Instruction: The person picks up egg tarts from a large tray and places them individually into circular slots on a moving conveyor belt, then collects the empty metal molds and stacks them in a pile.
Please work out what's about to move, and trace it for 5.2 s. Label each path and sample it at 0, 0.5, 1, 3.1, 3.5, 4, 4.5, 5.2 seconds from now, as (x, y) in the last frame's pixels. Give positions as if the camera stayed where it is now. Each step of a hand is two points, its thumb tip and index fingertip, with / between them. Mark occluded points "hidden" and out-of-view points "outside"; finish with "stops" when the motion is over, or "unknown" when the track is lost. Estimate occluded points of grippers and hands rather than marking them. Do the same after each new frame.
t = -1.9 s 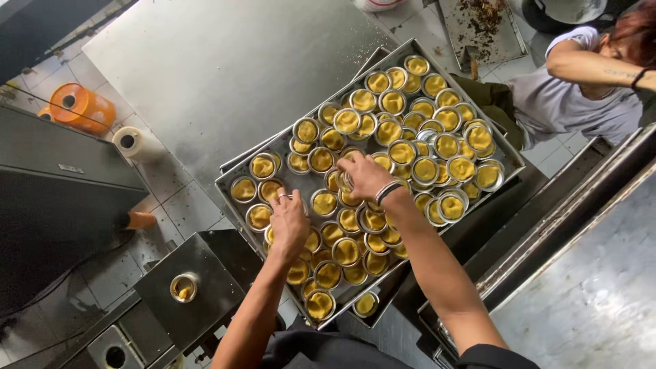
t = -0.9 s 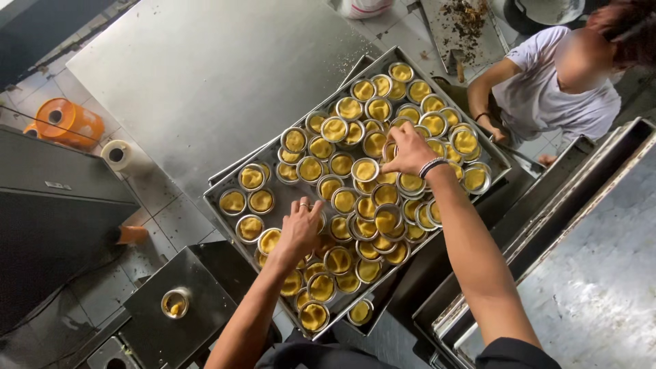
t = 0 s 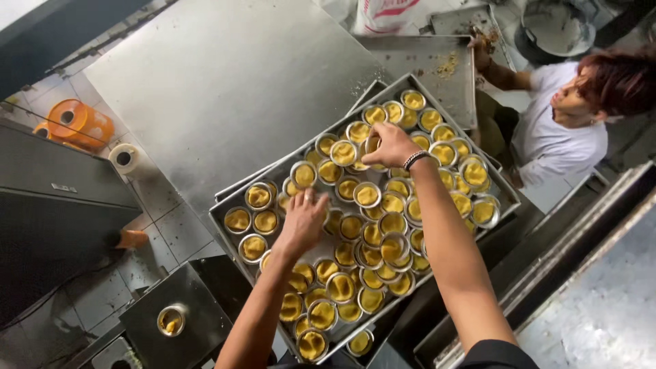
stack of egg tarts in metal molds: (316, 207) (300, 226) (315, 189) outside outside outside outside outside
stack of egg tarts in metal molds: (373, 145) (340, 152) (324, 145) hidden outside outside outside outside
left hand: (319, 228)/(327, 204) (308, 255)/(313, 220) (321, 213)/(326, 180) outside outside outside outside outside
right hand: (359, 167)/(373, 145) (343, 172)/(344, 147) (321, 167)/(329, 132) outside/(119, 343) outside outside outside outside

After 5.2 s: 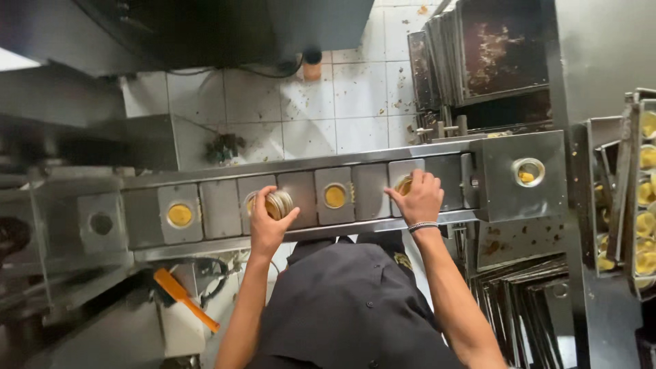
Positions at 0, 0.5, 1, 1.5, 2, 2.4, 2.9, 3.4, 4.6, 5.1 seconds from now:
stack of egg tarts in metal molds: (277, 204) (291, 202) (290, 201) (288, 201) (400, 199) (413, 206) (395, 202) (390, 204) (401, 204) (397, 202)
stack of egg tarts in metal molds: (405, 188) (390, 200) (406, 190) (370, 198) hidden hidden hidden hidden hidden hidden
egg tart: hidden (415, 219) (211, 305) stops
egg tart: hidden hidden hidden hidden hidden (329, 213) (298, 212) (264, 215) (157, 220) (157, 220)
egg tart: hidden hidden hidden hidden hidden hidden hidden hidden (252, 210) (202, 210)
left hand: (297, 214)/(274, 192) (311, 218)/(290, 193) (309, 214)/(290, 193) (307, 214)/(288, 192) (348, 222)/(350, 192) (333, 226)/(336, 192) (317, 211)/(309, 199) (281, 213)/(265, 196) (284, 220)/(272, 197) (325, 218)/(317, 190)
right hand: (386, 196)/(414, 182) (376, 212)/(385, 190) (390, 195)/(409, 182) (353, 208)/(366, 189) (382, 201)/(390, 200) (396, 206)/(406, 201) (378, 203)/(390, 197) (373, 207)/(384, 199) (387, 204)/(397, 196) (382, 202)/(394, 194)

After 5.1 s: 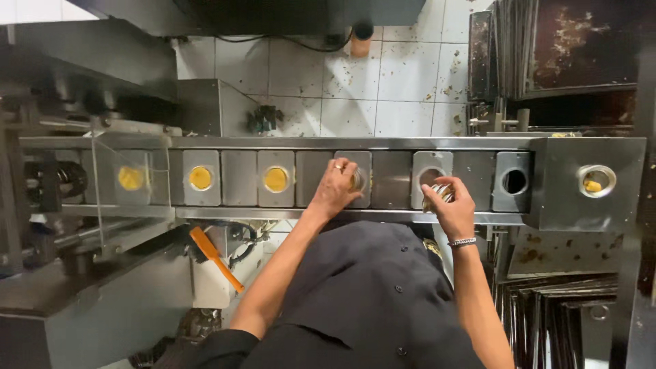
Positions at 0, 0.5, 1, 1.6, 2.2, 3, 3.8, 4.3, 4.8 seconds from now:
stack of egg tarts in metal molds: (439, 195) (438, 197) (441, 198) (439, 201) (444, 193) (446, 199) (439, 193) (387, 173) (401, 171)
egg tart: (354, 180) (323, 180) (273, 195) (273, 195) (273, 195) (273, 195) (273, 195) hidden hidden
egg tart: hidden hidden hidden (340, 197) (294, 194) (217, 190) stops
egg tart: hidden hidden hidden hidden (308, 192) (315, 188) (204, 170) stops
egg tart: hidden hidden hidden hidden hidden hidden (343, 177) (134, 189) (134, 189)
left hand: (360, 201)/(356, 172) (338, 194)/(321, 176) (358, 192)/(348, 168) (341, 187)/(333, 171) (324, 186)/(301, 172) (312, 175)/(298, 172) (361, 186)/(354, 157) (373, 198)/(375, 174) (362, 194)/(356, 166)
right hand: (423, 193)/(436, 187) (423, 196)/(437, 189) (425, 195)/(438, 189) (424, 199)/(437, 194) (425, 193)/(439, 188) (431, 197)/(444, 192) (421, 191)/(439, 186) (371, 173)/(390, 165) (385, 166)/(396, 166)

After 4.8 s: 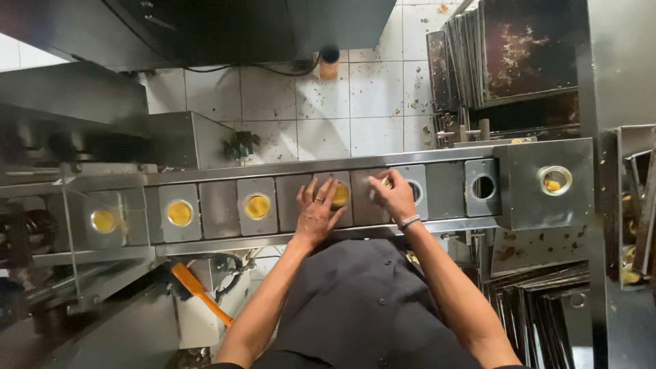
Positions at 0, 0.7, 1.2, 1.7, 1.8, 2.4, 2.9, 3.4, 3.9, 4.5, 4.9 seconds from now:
stack of egg tarts in metal molds: (381, 188) (379, 193) (366, 200) (386, 200) (387, 198) (361, 208) (358, 220) (377, 216) (403, 217) (428, 202) hidden
egg tart: (338, 195) (206, 242) (206, 242) (206, 242) (206, 242) (206, 242) (206, 242) (206, 242) (206, 242) hidden hidden
egg tart: hidden hidden (333, 213) (303, 219) (298, 218) (196, 254) stops
egg tart: hidden hidden hidden hidden hidden (353, 216) (342, 228) (340, 213) (346, 211) (373, 212) (348, 210)
left hand: (346, 213)/(338, 187) (360, 220)/(352, 189) (316, 208)/(318, 190) (311, 214)/(299, 194) (306, 215)/(292, 193) (348, 211)/(345, 197) (344, 223)/(344, 198) (340, 211)/(331, 192) (342, 211)/(334, 189) (359, 207)/(360, 189) (335, 215)/(333, 195)
right hand: (366, 185)/(376, 183) (370, 181)/(377, 184) (353, 197)/(361, 196) (381, 186)/(382, 190) (385, 184)/(385, 189) (353, 192)/(353, 199) (335, 204)/(338, 207) (370, 199)/(366, 205) (401, 200)/(394, 205) (407, 206)/(432, 195) (385, 203)/(401, 180)

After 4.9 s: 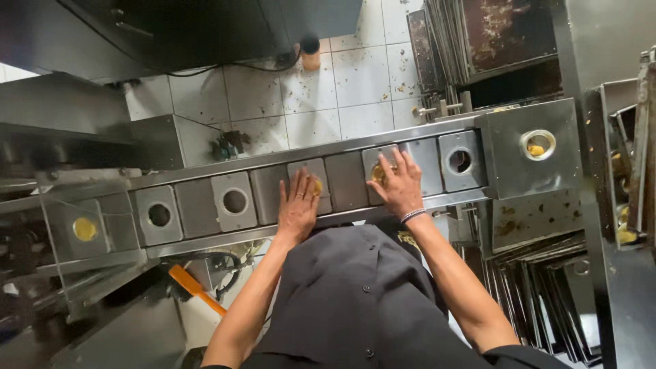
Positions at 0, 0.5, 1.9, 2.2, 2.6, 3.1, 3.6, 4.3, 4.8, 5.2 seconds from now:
egg tart: (314, 187) hidden (196, 208) (196, 208) (196, 208) hidden hidden hidden hidden hidden
egg tart: (380, 172) (357, 180) (274, 196) (274, 196) (274, 196) hidden hidden hidden hidden hidden
egg tart: hidden hidden (342, 171) (324, 185) (307, 191) (304, 200) hidden hidden hidden hidden
egg tart: hidden hidden (411, 168) (394, 170) (374, 173) hidden hidden hidden hidden hidden
left hand: (319, 201)/(315, 181) (305, 204)/(287, 179) (342, 189)/(340, 174) (328, 204)/(323, 189) (305, 204)/(302, 181) (398, 168)/(417, 157) outside outside outside outside
right hand: (367, 185)/(381, 159) (357, 201)/(359, 175) (391, 175)/(417, 156) (381, 185)/(398, 161) (366, 192)/(375, 168) (508, 212)/(515, 207) outside outside outside outside

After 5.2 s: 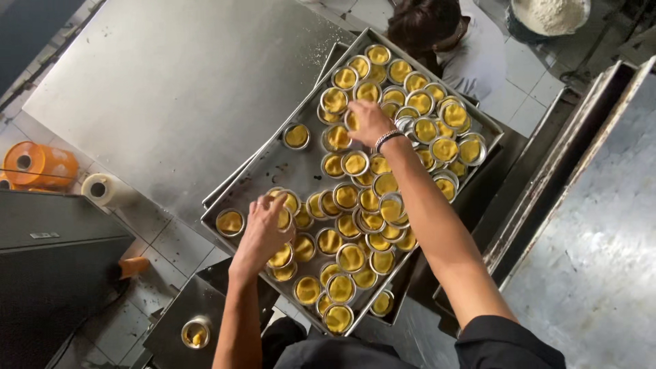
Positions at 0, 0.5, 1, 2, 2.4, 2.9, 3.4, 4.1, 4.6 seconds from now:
stack of filled tart tins: (279, 215) (283, 206) (303, 176) (307, 135) (295, 166) (359, 148) (356, 171) (332, 153) (359, 127)
stack of filled tart tins: (354, 120) (351, 158) (361, 116) (323, 138) (337, 93) (353, 69) (343, 81) (370, 67) (360, 69)
left hand: (289, 240)/(286, 199) (289, 230)/(292, 192) (317, 191)/(309, 157) (312, 154)/(315, 127) (290, 180)/(303, 166) (363, 151)/(370, 136) (366, 183)/(359, 156) (344, 174)/(334, 141) (367, 145)/(368, 120)
right hand: (347, 138)/(345, 109) (353, 190)/(345, 163) (355, 137)/(354, 108) (335, 151)/(320, 129) (333, 115)/(331, 82) (339, 94)/(353, 53) (339, 106)/(339, 84) (369, 95)/(374, 64) (356, 93)/(363, 64)

